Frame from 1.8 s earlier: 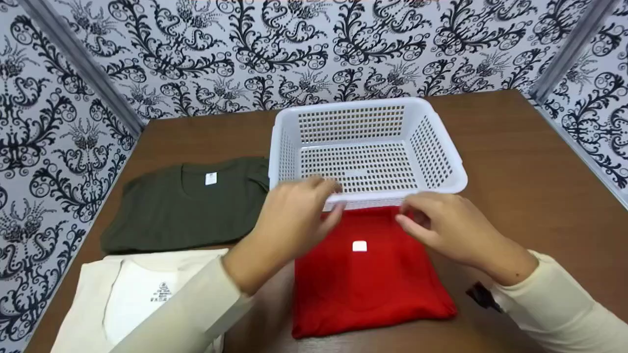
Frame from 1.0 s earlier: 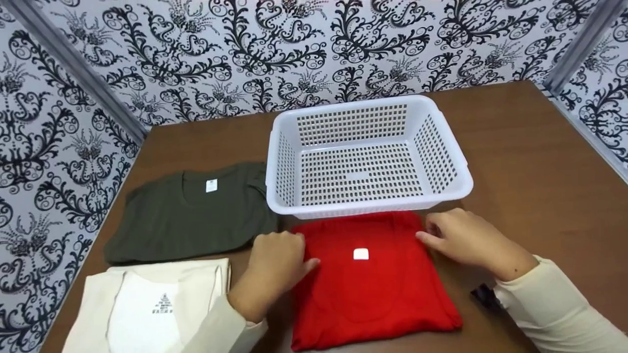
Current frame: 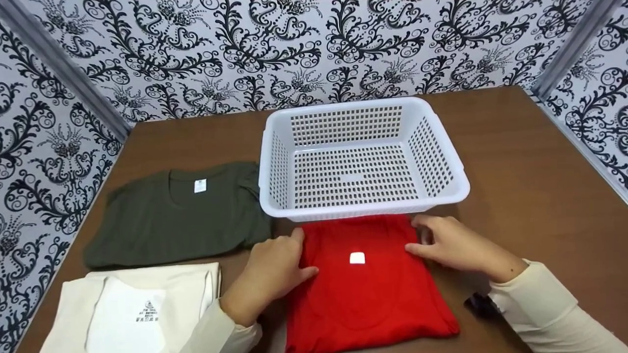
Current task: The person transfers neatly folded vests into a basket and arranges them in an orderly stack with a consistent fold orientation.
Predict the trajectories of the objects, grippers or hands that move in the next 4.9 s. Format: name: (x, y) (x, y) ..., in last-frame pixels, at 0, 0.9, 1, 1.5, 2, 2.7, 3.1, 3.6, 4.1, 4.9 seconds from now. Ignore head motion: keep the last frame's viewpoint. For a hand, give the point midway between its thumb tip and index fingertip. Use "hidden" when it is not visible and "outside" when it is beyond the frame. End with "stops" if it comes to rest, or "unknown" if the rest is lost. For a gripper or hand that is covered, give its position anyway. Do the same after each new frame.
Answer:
left hand: (311, 263) (315, 239) (314, 241) (314, 249) (311, 263) (311, 243) (320, 260) (308, 266) (309, 294) (325, 275)
right hand: (411, 244) (411, 246) (409, 250) (402, 261) (400, 264) (398, 264) (397, 264) (396, 265) (396, 263) (388, 254)

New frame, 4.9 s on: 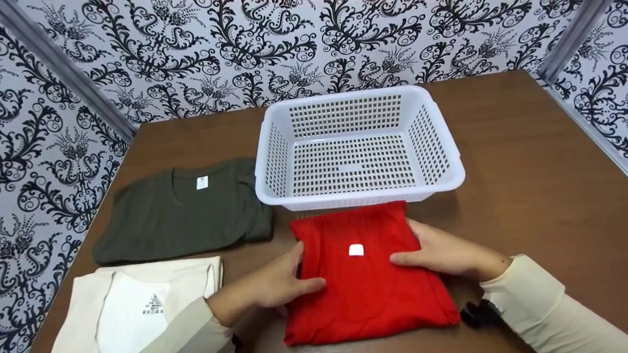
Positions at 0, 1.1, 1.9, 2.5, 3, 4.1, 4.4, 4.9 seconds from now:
folded red vest: (363, 274) (361, 275) (358, 295) (361, 264) (364, 206) (351, 154) (352, 156) (350, 164)
left hand: (324, 266) (333, 267) (318, 284) (308, 249) (308, 192) (318, 138) (316, 146) (315, 158)
right hand: (388, 244) (385, 252) (386, 267) (407, 244) (413, 184) (383, 130) (387, 135) (395, 147)

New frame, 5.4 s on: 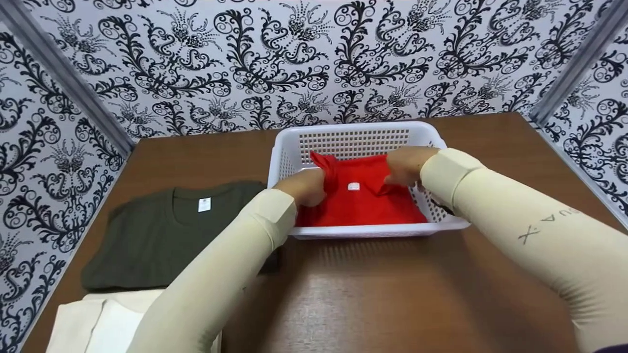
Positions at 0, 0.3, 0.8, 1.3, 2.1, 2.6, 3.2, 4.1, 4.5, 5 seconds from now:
folded cream vest: (108, 325) (108, 325) (108, 325) (108, 325) (108, 325) outside outside outside outside outside
left hand: (323, 197) (321, 200) (320, 199) (319, 188) (233, 307) (223, 320) (273, 338) (151, 319) (141, 325) (144, 340)
right hand: (398, 187) (381, 210) (396, 182) (385, 177) (336, 346) outside outside (297, 338) (291, 337) outside

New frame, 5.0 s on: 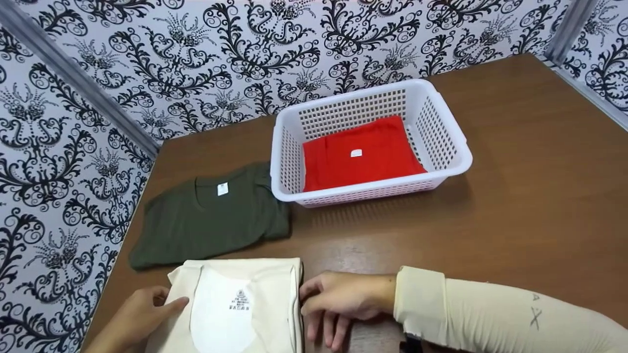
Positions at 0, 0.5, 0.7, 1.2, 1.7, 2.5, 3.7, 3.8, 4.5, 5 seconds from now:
folded cream vest: (231, 314) (234, 312) (235, 313) (239, 316) (263, 311) (285, 292) (333, 162) (337, 150) (358, 126) (358, 135)
left hand: (184, 305) (197, 298) (203, 302) (208, 315) (211, 318) (235, 304) (287, 174) (292, 161) (314, 135) (315, 145)
right hand: (300, 315) (295, 313) (285, 314) (282, 316) (310, 296) (334, 273) (406, 148) (408, 140) (409, 116) (404, 126)

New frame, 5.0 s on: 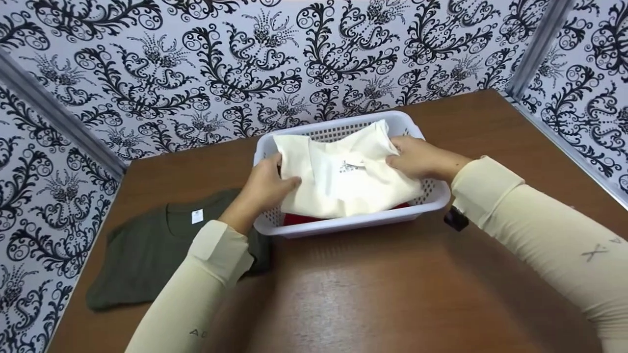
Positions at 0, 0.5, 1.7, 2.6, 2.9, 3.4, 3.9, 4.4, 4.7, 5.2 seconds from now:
folded cream vest: (346, 177) (343, 189) (336, 185) (334, 184) (334, 183) (333, 183) (335, 184) (336, 183) (340, 184) (352, 185)
left hand: (298, 175) (303, 187) (296, 182) (297, 183) (297, 183) (290, 176) (302, 193) (304, 199) (310, 200) (320, 198)
right hand: (385, 159) (382, 171) (378, 165) (375, 166) (379, 154) (364, 166) (364, 176) (364, 178) (370, 179) (380, 181)

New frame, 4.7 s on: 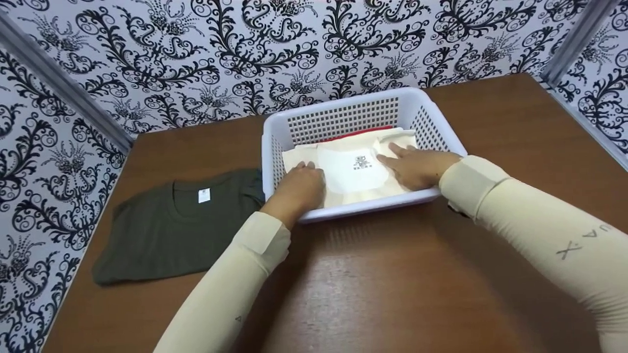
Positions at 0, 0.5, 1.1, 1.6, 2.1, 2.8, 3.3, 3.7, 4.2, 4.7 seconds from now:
folded cream vest: (358, 172) (371, 173) (384, 196) stops
folded dark green vest: (184, 227) (184, 227) (184, 227) (184, 227) (194, 228) (195, 228) (195, 237) (196, 258) stops
left hand: (322, 185) (333, 184) (292, 161) (180, 200) (137, 232) (132, 241) (133, 248) (133, 265) stops
right hand: (387, 166) (397, 169) (335, 189) (276, 274) (258, 250) (256, 237) (260, 263) (271, 280) (268, 268) (271, 250)

